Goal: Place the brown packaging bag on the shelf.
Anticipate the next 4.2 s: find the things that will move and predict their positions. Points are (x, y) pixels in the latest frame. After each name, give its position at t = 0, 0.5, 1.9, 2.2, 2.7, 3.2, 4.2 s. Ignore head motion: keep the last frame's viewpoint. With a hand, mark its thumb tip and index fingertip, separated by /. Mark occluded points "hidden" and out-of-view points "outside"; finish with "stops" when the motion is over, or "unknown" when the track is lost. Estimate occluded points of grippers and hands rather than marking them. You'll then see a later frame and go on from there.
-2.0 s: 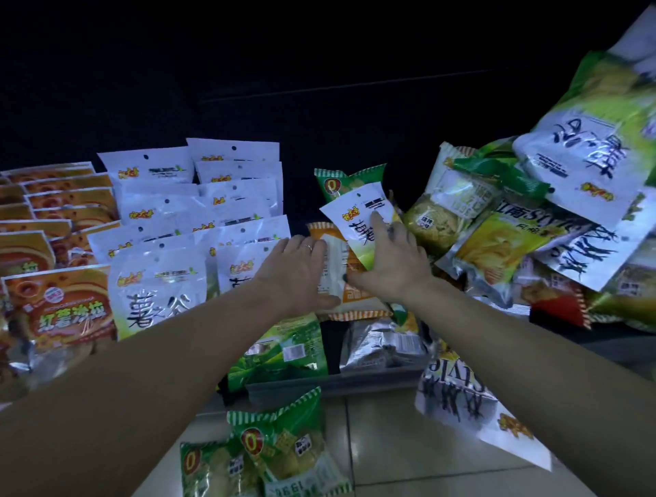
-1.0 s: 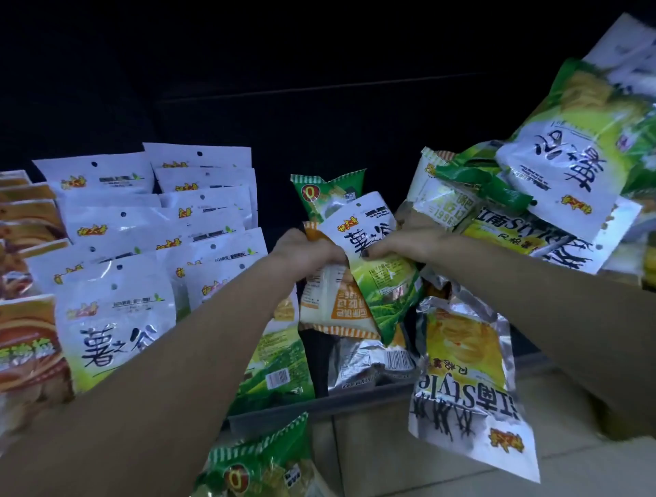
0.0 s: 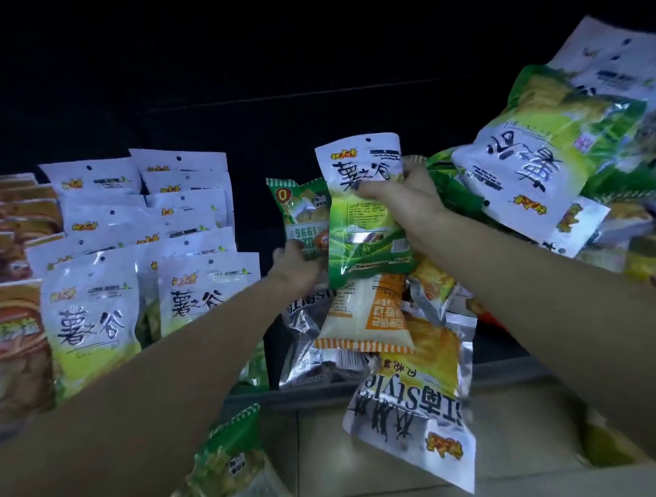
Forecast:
white and green chip pouch: (365, 208) (331, 227) (242, 154) (274, 158) (265, 183) (254, 175) (252, 180)
green snack bag with clear window: (304, 217) (286, 204) (332, 192) stops
left hand: (322, 256)/(312, 256) (307, 261)/(323, 264) (244, 191)/(237, 183) (255, 192)/(255, 186) (257, 205)/(245, 200) (249, 170)/(252, 171) (280, 248)/(281, 212)
right hand: (353, 190)/(389, 172) (322, 196)/(360, 187) (281, 224)/(285, 152) (333, 199)/(322, 156) (324, 205)/(300, 158) (278, 172)/(291, 147) (275, 160)/(265, 154)

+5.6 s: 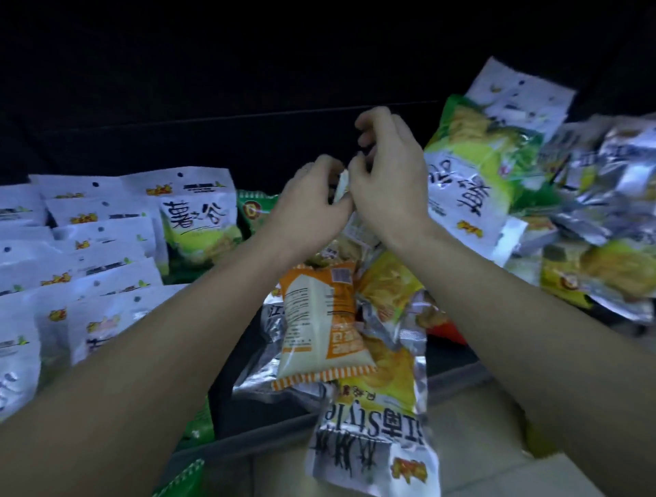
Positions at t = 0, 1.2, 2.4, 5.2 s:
white and green chip pouch: (474, 174) (446, 173) (327, 207) (134, 234)
white and green pouch with orange base: hidden hidden (407, 141) (127, 148)
white and green chip pouch: (523, 108) (523, 108) (523, 108) (225, 219)
left hand: (356, 191)/(347, 176) (419, 175)/(376, 171) (332, 152)/(349, 170) (31, 218)/(114, 213)
right hand: (367, 157)/(360, 128) (476, 166)/(488, 179) (401, 194)/(432, 190) (230, 243)/(249, 234)

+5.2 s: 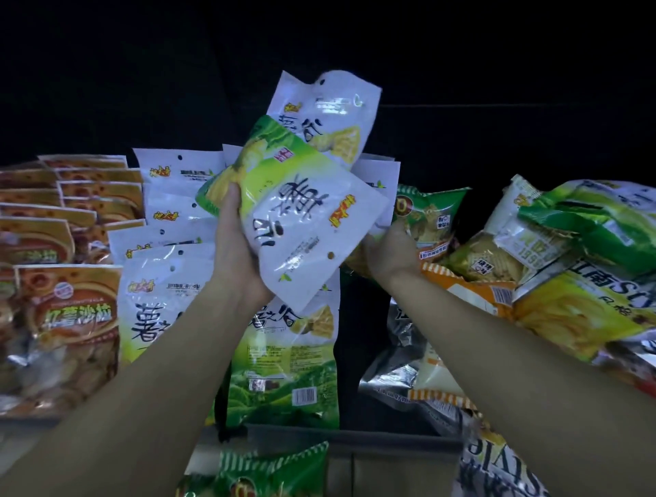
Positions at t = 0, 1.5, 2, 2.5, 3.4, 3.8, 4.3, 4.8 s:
white and green chip pouch: (292, 210) (418, 210) (351, 241) (358, 272) (389, 282) (389, 282) (389, 282) hidden
white and green pouch with orange base: (323, 128) (252, 160) (237, 131) (295, 145) (373, 208) (371, 180) (414, 183) (362, 229)
white and green chip pouch: (371, 210) (337, 213) hidden hidden hidden hidden hidden hidden
left hand: (240, 183)/(291, 189) (237, 137)/(219, 132) (217, 97)/(180, 94) (253, 98)/(210, 91) (338, 152)/(325, 161) (332, 219)/(347, 234) (324, 259)/(319, 249) (306, 289)/(313, 260)
right hand: (369, 235)/(385, 228) (436, 162)/(429, 156) (352, 191)/(334, 175) (384, 235)/(393, 229) (427, 228)/(421, 219) (472, 146)/(429, 159) (415, 199)/(429, 177) (370, 227)/(386, 219)

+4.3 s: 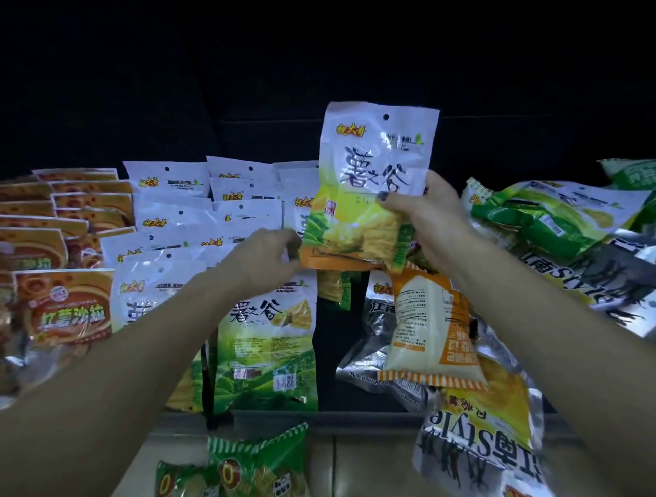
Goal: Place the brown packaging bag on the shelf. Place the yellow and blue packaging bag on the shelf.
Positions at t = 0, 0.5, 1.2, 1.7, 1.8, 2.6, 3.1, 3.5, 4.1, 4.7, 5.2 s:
white and green pouch with orange base: (371, 187) (332, 228) (327, 256) stops
white and green chip pouch: (559, 213) (559, 213) (559, 213) (559, 204) (560, 165) (460, 200) (391, 222) (359, 260) (323, 286) (323, 284) (313, 288)
left hand: (301, 257)/(296, 248) (285, 285)/(291, 258) (364, 260)/(362, 235) (491, 236)/(466, 203) (502, 199)/(468, 204) (471, 195)/(467, 182) (336, 275)/(331, 268) (310, 320)/(303, 268) (290, 309)/(276, 273) (304, 313)/(284, 268) (336, 307)/(335, 264)
right hand: (376, 200)/(389, 180) (341, 227)/(356, 219) (417, 207)/(432, 198) (558, 217)/(569, 184) (585, 181)/(595, 158) (516, 223)/(515, 211) (411, 242)/(425, 221) (368, 272)/(382, 251) (333, 299)/(341, 296) (324, 301)/(330, 296) (365, 280)/(375, 268)

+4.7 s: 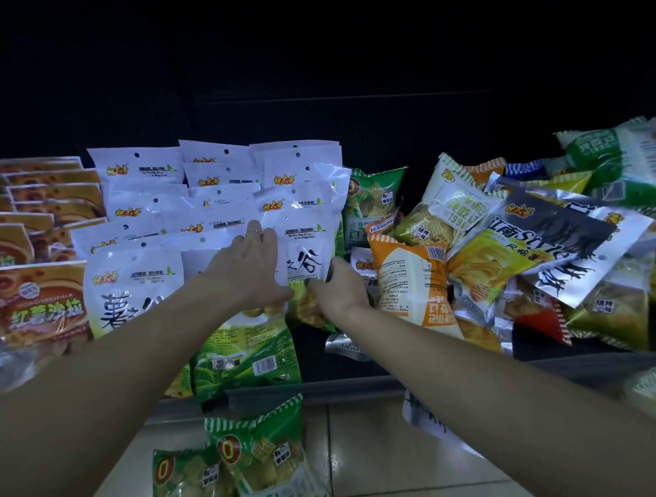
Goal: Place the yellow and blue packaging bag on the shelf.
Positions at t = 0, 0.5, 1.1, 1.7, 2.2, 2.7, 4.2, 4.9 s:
orange and cream snack bag: (413, 287) (413, 287) (413, 298) (414, 296) (424, 310) stops
silver and yellow Style pouch: (351, 340) (351, 340) (360, 314) (344, 259) (434, 183) (489, 190) outside outside
silver and yellow Style pouch: (436, 415) (436, 415) (436, 415) (436, 415) (448, 385) (532, 296) outside outside
left hand: (292, 291)/(268, 249) (323, 283)/(319, 241) (385, 311)/(366, 307) (361, 239)/(336, 204) (418, 183)/(402, 163) (462, 191)/(473, 214) (650, 106)/(653, 117) outside
right hand: (311, 279)/(315, 274) (349, 255)/(358, 243) (403, 276)/(426, 238) (411, 274)/(430, 243) (509, 416)/(447, 359) (578, 287)/(579, 290) outside outside

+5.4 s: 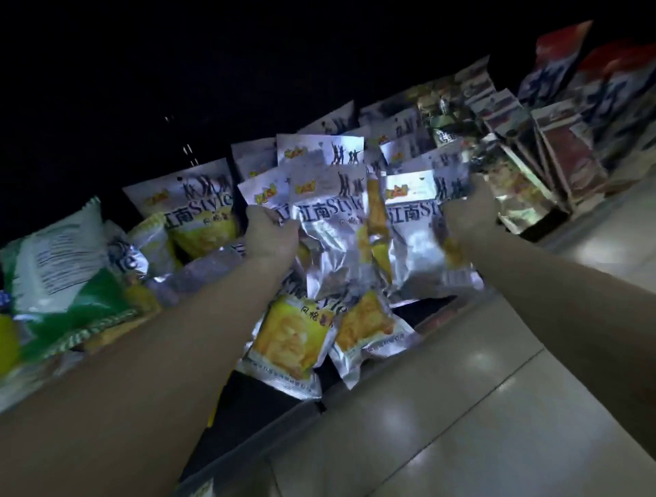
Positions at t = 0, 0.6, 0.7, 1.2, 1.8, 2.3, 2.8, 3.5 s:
silver and yellow Style pouch: (428, 234) (414, 239) (416, 230) (416, 230) (416, 230) hidden hidden hidden
green and white puffy snack bag: (64, 279) (64, 279) (64, 279) (70, 276) (35, 249) outside outside outside
left hand: (291, 220)/(277, 225) (256, 235)/(241, 217) (231, 254)/(222, 230) (73, 338)/(27, 273) outside outside outside outside
right hand: (451, 210)/(454, 197) (429, 211)/(454, 196) (417, 218)/(446, 200) (196, 219)/(213, 205) outside/(54, 242) outside outside outside

